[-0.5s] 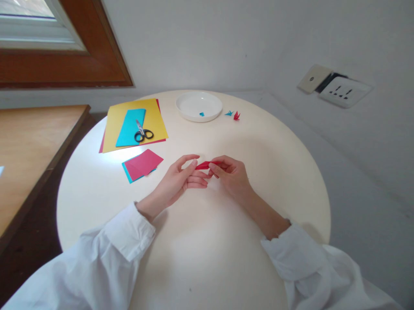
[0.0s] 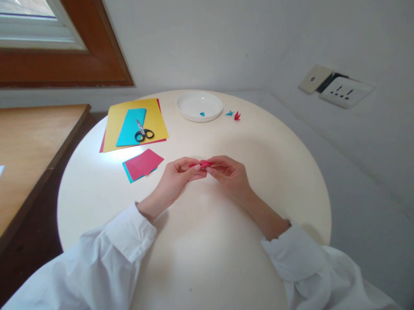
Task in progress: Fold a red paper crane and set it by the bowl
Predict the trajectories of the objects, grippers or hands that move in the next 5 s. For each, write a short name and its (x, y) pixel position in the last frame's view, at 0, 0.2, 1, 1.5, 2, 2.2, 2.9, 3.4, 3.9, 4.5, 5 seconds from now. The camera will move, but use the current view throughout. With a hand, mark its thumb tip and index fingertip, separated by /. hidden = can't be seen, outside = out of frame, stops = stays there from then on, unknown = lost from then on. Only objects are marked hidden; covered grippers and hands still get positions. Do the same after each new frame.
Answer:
left hand: (204, 166)/(202, 165) (207, 167)/(203, 165) (208, 170)/(202, 170) (204, 169)/(201, 171) (204, 170)/(199, 172) (203, 169)/(198, 173) (203, 169)/(197, 173) (202, 168)/(193, 172) (207, 167)/(186, 163) (205, 167)/(191, 159) (205, 168)/(207, 166)
right hand: (206, 170)/(207, 163) (205, 170)/(205, 166) (204, 168)/(205, 170) (202, 169)/(205, 171) (202, 170)/(204, 172) (202, 170)/(204, 173) (202, 170)/(204, 171) (200, 169)/(206, 170) (203, 169)/(213, 161) (205, 167)/(213, 163) (203, 167)/(210, 163)

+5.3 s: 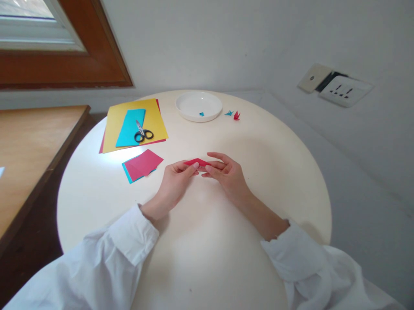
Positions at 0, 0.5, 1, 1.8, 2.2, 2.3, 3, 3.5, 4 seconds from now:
red folded origami paper: (199, 163) (199, 164) (202, 171) (203, 173) (203, 174) (203, 175) (202, 175) (202, 176) (202, 171)
left hand: (203, 165)/(203, 166) (201, 166)/(202, 167) (204, 173)/(206, 177) (205, 171)/(204, 176) (206, 170)/(205, 173) (206, 170)/(206, 173) (206, 175)/(205, 174) (204, 174)/(203, 173) (206, 171)/(202, 171)
right hand: (204, 168)/(207, 155) (203, 170)/(209, 160) (208, 164)/(208, 168) (204, 172)/(206, 162) (207, 177)/(204, 171) (206, 178)/(202, 173) (204, 177)/(202, 175) (203, 177)/(202, 177) (203, 173)/(205, 173)

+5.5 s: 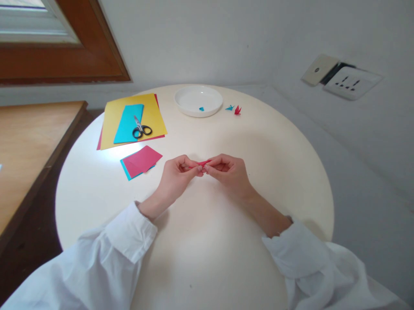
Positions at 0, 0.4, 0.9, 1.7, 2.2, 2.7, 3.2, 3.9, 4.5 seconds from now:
red folded origami paper: (203, 163) (203, 163) (203, 164) (196, 158) (201, 162) (203, 165) (202, 163) stops
left hand: (206, 168)/(198, 171) (204, 167)/(195, 170) (207, 165)/(197, 164) (198, 159)/(191, 160) (202, 162)/(198, 161) (205, 166)/(203, 167) (204, 165)/(200, 166) (202, 165)/(200, 165) (206, 163)/(202, 163)
right hand: (204, 168)/(208, 168) (202, 168)/(211, 165) (202, 167)/(211, 162) (212, 159)/(222, 154) (202, 169)/(205, 169) (201, 168)/(206, 168) (202, 169)/(205, 167) (204, 168)/(204, 166) (206, 167)/(203, 166)

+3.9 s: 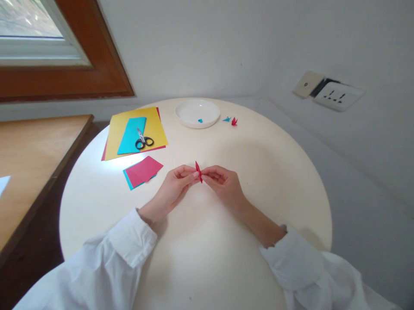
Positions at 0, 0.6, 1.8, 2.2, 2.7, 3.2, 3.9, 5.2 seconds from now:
red folded origami paper: (199, 171) (199, 170) (196, 154) (192, 94) (168, 54) stops
left hand: (200, 174)/(198, 174) (203, 173)/(199, 173) (200, 160)/(201, 156) (196, 104)/(191, 101) (171, 62)/(169, 70) (172, 49)/(167, 66) (172, 48)/(167, 59) (175, 47)/(169, 62)
right hand: (202, 177)/(202, 175) (204, 176)/(200, 175) (203, 161)/(197, 156) (200, 106)/(190, 95) (182, 71)/(167, 48) (185, 72)/(174, 50) (184, 71)/(173, 57) (184, 74)/(174, 67)

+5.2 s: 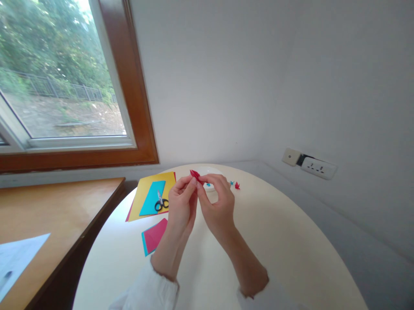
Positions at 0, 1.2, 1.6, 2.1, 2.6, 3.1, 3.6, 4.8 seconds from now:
red folded origami paper: (196, 176) (205, 175) (205, 174) (203, 174) (203, 175) (198, 174) (199, 175) (208, 179)
left hand: (199, 179)/(195, 178) (202, 181)/(201, 178) (204, 182)/(204, 181) (202, 181)/(196, 177) (200, 181)/(201, 179) (197, 178)/(189, 179) (200, 178)/(199, 179) (212, 186)/(211, 186)

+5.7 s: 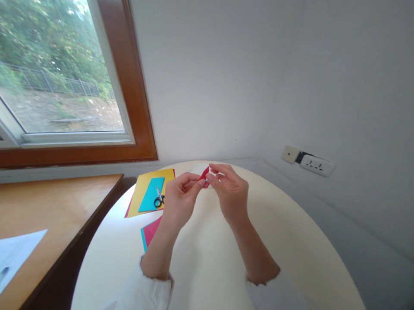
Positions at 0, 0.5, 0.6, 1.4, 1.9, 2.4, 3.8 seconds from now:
left hand: (208, 179)/(206, 182) (204, 178)/(203, 182) (205, 178)/(203, 183) (205, 177)/(204, 182) (210, 178)/(207, 179) (209, 181)/(210, 183) (204, 172)/(208, 178)
right hand: (207, 174)/(207, 166) (206, 176)/(203, 171) (206, 175)/(203, 170) (207, 175)/(204, 172) (204, 177)/(204, 174) (204, 178)/(205, 177) (206, 177)/(201, 174)

